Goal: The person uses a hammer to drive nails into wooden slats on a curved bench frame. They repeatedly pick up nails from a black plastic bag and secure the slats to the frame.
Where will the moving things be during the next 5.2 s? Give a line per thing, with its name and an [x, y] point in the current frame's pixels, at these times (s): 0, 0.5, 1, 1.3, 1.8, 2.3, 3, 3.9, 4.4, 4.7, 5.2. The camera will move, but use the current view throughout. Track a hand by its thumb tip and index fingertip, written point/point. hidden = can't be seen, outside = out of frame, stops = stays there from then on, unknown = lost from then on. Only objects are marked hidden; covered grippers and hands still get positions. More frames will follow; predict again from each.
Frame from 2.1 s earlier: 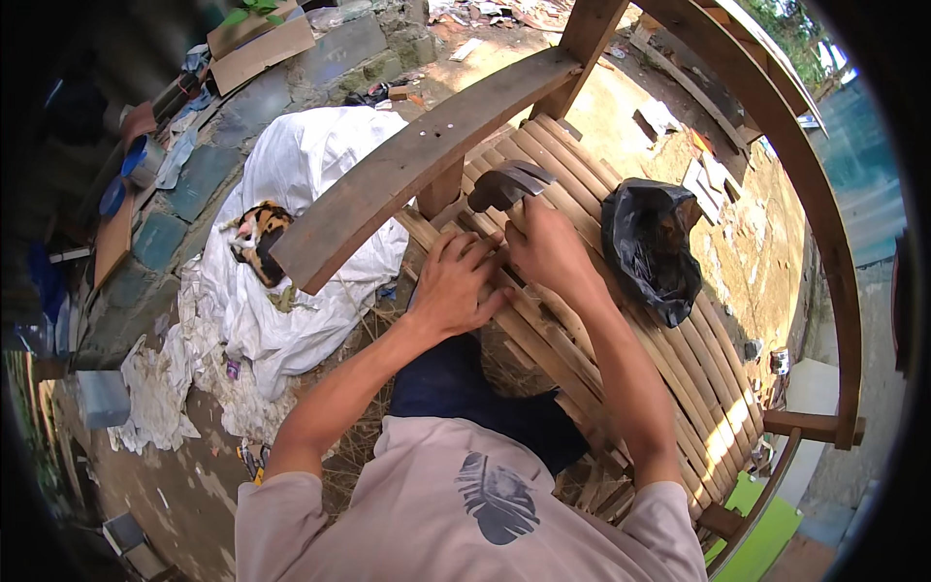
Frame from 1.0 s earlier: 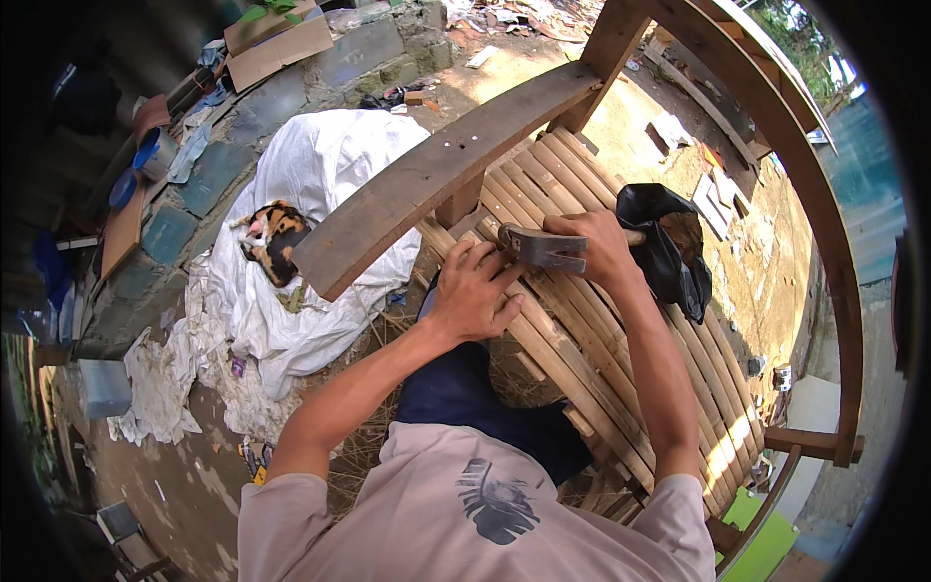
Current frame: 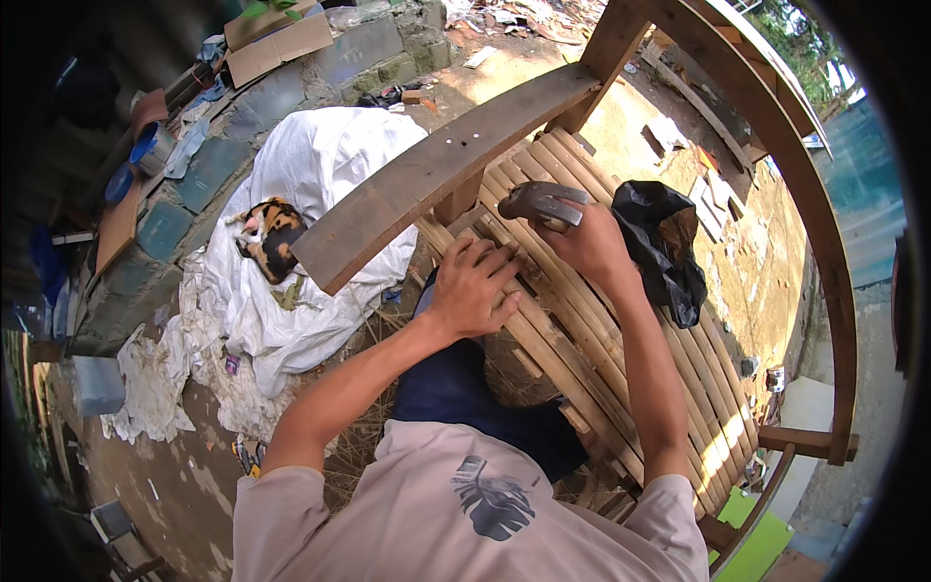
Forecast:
claw hammer with wooden handle: [560, 215] [562, 208] [532, 221] [530, 223] [550, 210] [542, 210] [535, 217] [538, 217] [535, 213] [548, 225] [607, 326]
left hand: [514, 297]/[520, 261] [514, 296]/[519, 261] [507, 297]/[517, 264] [505, 295]/[515, 266] [508, 297]/[516, 265] [507, 294]/[517, 260] [506, 293]/[517, 259] [504, 303]/[513, 269] [503, 295]/[512, 261] [502, 295]/[514, 259] [494, 277]/[489, 225]
right hand: [540, 226]/[545, 211] [537, 214]/[552, 208] [525, 236]/[538, 223] [522, 237]/[533, 226] [525, 233]/[538, 223] [533, 232]/[541, 213] [540, 235]/[547, 217] [532, 244]/[539, 227] [532, 240]/[539, 222] [547, 247]/[555, 232] [590, 334]/[595, 336]

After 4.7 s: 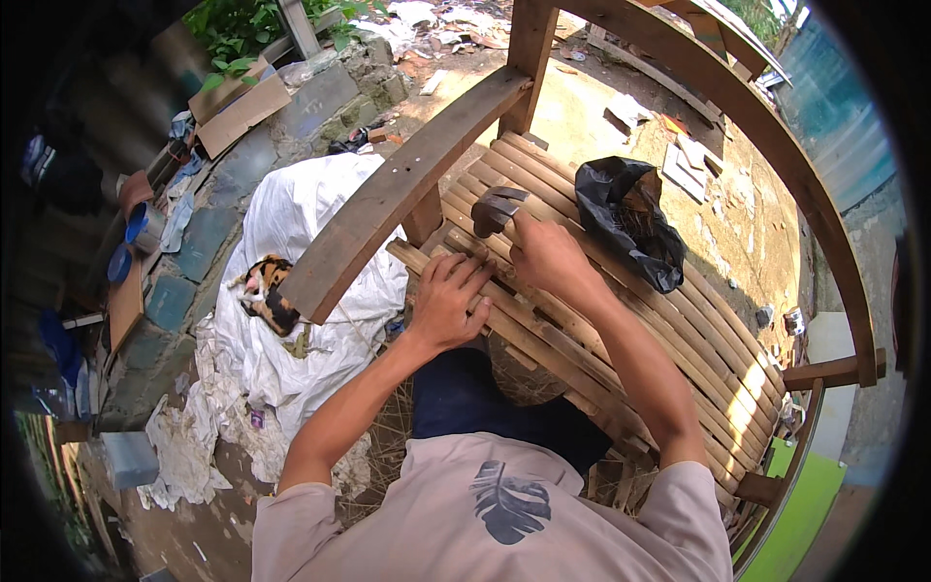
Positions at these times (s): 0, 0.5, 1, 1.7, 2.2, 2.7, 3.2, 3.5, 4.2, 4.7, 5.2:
claw hammer with wooden handle: [514, 226] [595, 307] [593, 334] [587, 367] [583, 367] [580, 368] [577, 370] [573, 370] [568, 379] stops
left hand: [487, 301]/[490, 265] [475, 286]/[460, 239] [487, 296]/[477, 247] [457, 286]/[430, 255] [457, 285]/[435, 261] [455, 287]/[438, 260] [595, 230]/[601, 208] [613, 227]/[613, 211] [615, 251]/[616, 241] [615, 241]/[611, 235] [591, 211]/[587, 212]
right hand: [518, 247]/[523, 231] [579, 319]/[586, 320] [583, 348]/[586, 321] [585, 376]/[594, 358] [582, 381]/[594, 361] [588, 380]/[591, 365] [587, 380]/[591, 365] [585, 375]/[587, 367] [576, 384]/[579, 375] stops

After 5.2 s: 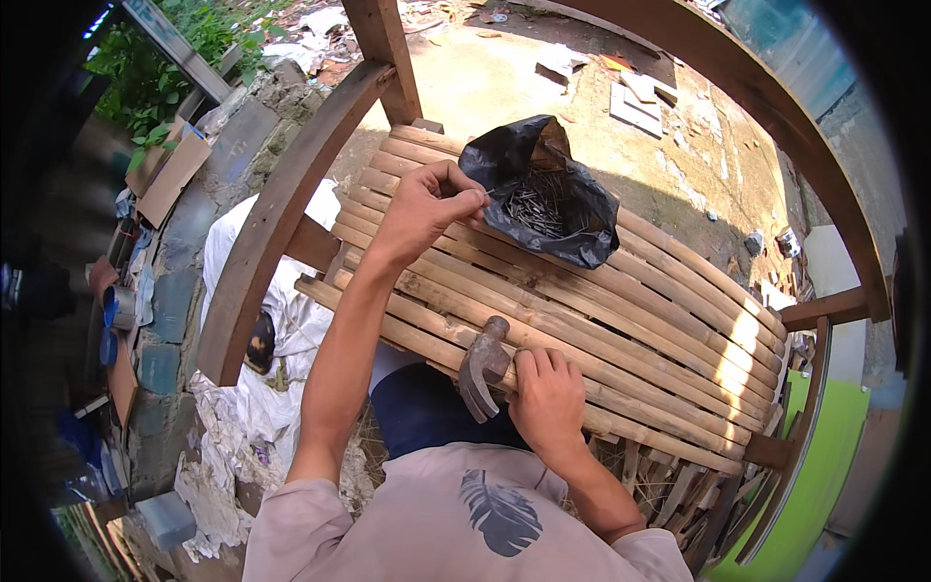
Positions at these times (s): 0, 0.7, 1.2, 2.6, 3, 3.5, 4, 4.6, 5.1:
claw hammer with wooden handle: [511, 377] [505, 346] [443, 321] [440, 329] [431, 333] [427, 340] [428, 340] [437, 334] [444, 333]
small metal nail: [483, 195] [333, 279] [335, 273] [362, 263] hidden hidden hidden hidden hidden
small metal nail: hidden hidden hidden hidden hidden hidden hidden [372, 251] [343, 275]
left hand: [479, 192]/[477, 193] [333, 283]/[330, 277] [332, 275]/[332, 273] [362, 269]/[358, 264] [517, 223]/[514, 213] [529, 225]/[537, 211] [543, 220]/[543, 214] [373, 256]/[375, 235] [340, 280]/[337, 271]
right hand: [523, 380]/[521, 368] [497, 355]/[505, 334] [438, 334]/[450, 307] [434, 337]/[445, 316] [442, 331]/[440, 319] [436, 338]/[436, 325] [436, 337]/[437, 323] [443, 334]/[442, 322] [438, 341]/[448, 320]

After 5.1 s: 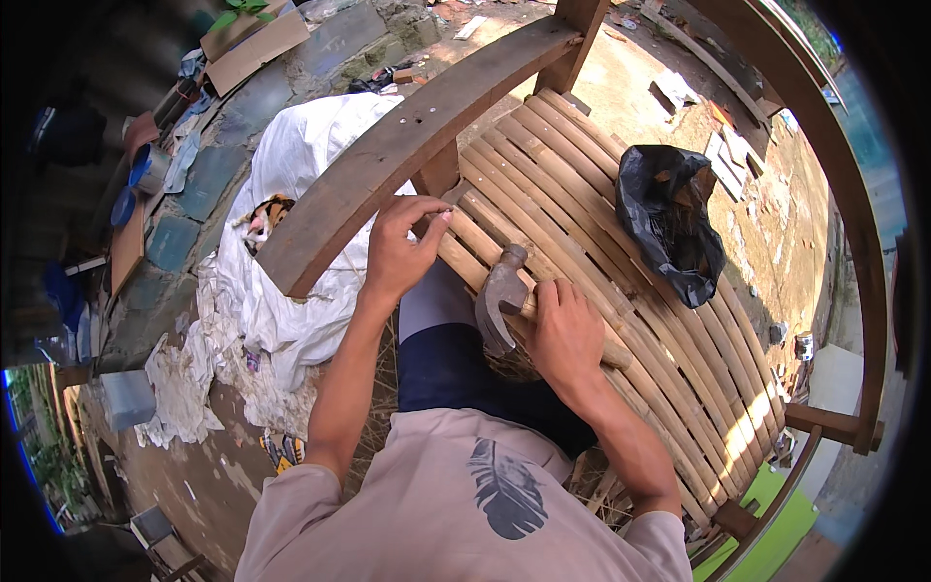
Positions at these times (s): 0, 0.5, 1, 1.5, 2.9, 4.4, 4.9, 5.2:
claw hammer with wooden handle: [531, 308] [532, 305] [531, 304] [557, 293] [513, 222] [584, 260] [575, 254] [526, 231]
left hand: [445, 216]/[444, 206] [449, 218]/[448, 212] [451, 219]/[449, 215] [453, 218]/[452, 212] [459, 223]/[458, 212] [443, 231]/[435, 213] stops
right hand: [520, 314]/[541, 298] [528, 312]/[543, 296] [521, 311]/[542, 295] [548, 303]/[564, 286] [484, 235]/[498, 218] [559, 261]/[575, 253] [550, 257]/[566, 249] [503, 239]/[526, 228]

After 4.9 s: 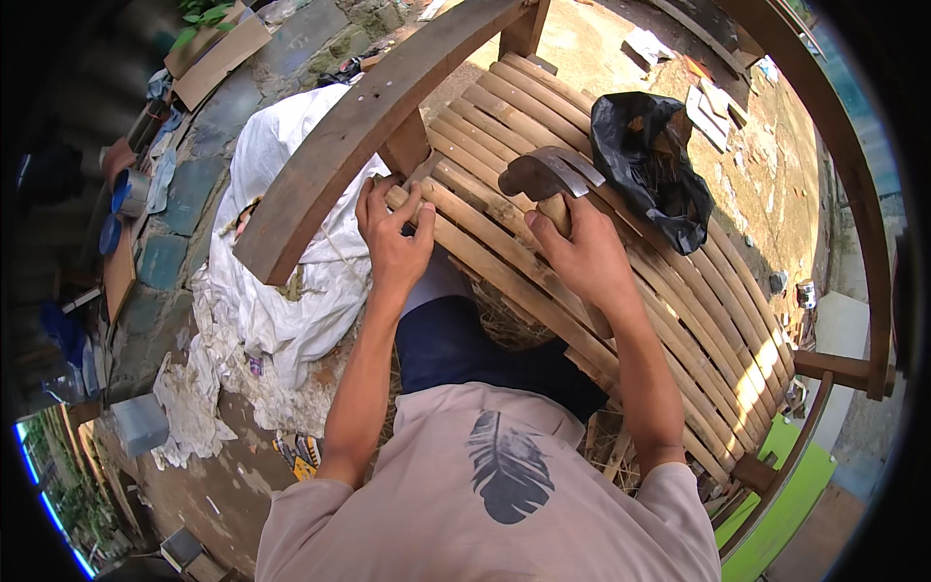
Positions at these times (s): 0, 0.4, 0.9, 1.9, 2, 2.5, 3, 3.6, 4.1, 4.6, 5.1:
claw hammer with wooden handle: [556, 210] [502, 191] [491, 168] [479, 187] [493, 180] [471, 199] [492, 177] [484, 179] [528, 212] [543, 260] [530, 217]
left hand: [427, 208]/[420, 186] [423, 207]/[421, 186] [424, 209]/[423, 187] [427, 206]/[420, 188] [426, 207]/[421, 190] [428, 207]/[421, 186] [423, 212]/[404, 179] [415, 213]/[387, 176] [413, 208]/[371, 179] [413, 207]/[395, 181] [405, 195]/[402, 183]
right hand: [530, 214]/[546, 206] [479, 201]/[502, 189] [462, 184]/[482, 166] [466, 199]/[483, 183] [468, 193]/[486, 176] [459, 196]/[478, 181] [467, 191]/[489, 183] [464, 197]/[488, 187] [499, 235]/[524, 206] [520, 286]/[548, 260] [502, 229]/[526, 211]

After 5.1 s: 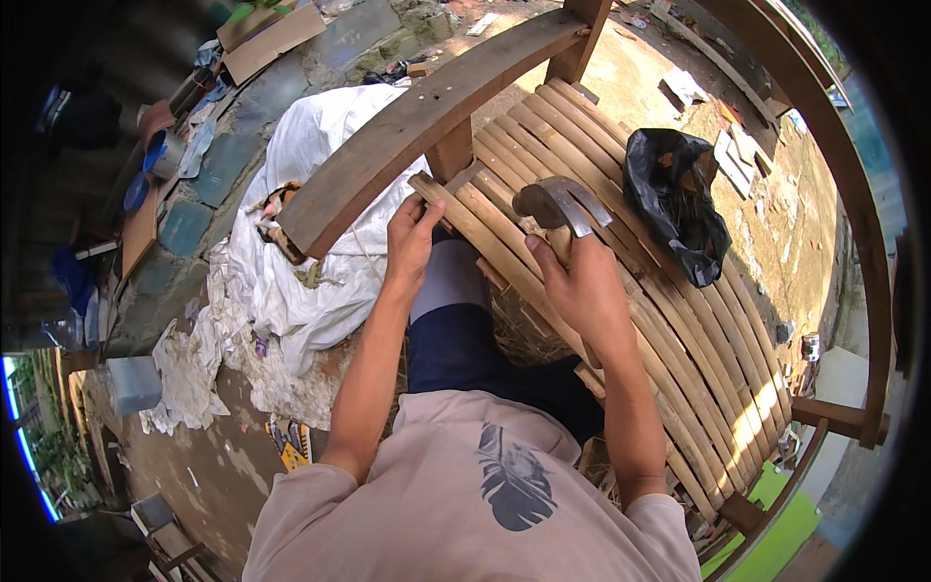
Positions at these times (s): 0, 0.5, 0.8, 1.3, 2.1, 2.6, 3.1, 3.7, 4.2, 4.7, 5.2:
claw hammer with wooden handle: [561, 236] [510, 188] [535, 204] [558, 263] [608, 333] [603, 330] stops
left hand: [442, 200]/[440, 189] [444, 200]/[442, 190] [444, 196]/[442, 186] [438, 190]/[423, 181] [563, 209]/[563, 187] [661, 196]/[669, 189] [646, 231]/[652, 215] [643, 232]/[651, 200] [635, 206]/[638, 194] [641, 204]/[638, 194] [631, 211]/[625, 208]
right hand: [534, 244]/[558, 230] [504, 211]/[516, 194] [528, 229]/[544, 211] [536, 280]/[564, 260] [592, 345]/[620, 333] [588, 345]/[615, 329] [583, 344]/[613, 331] stops

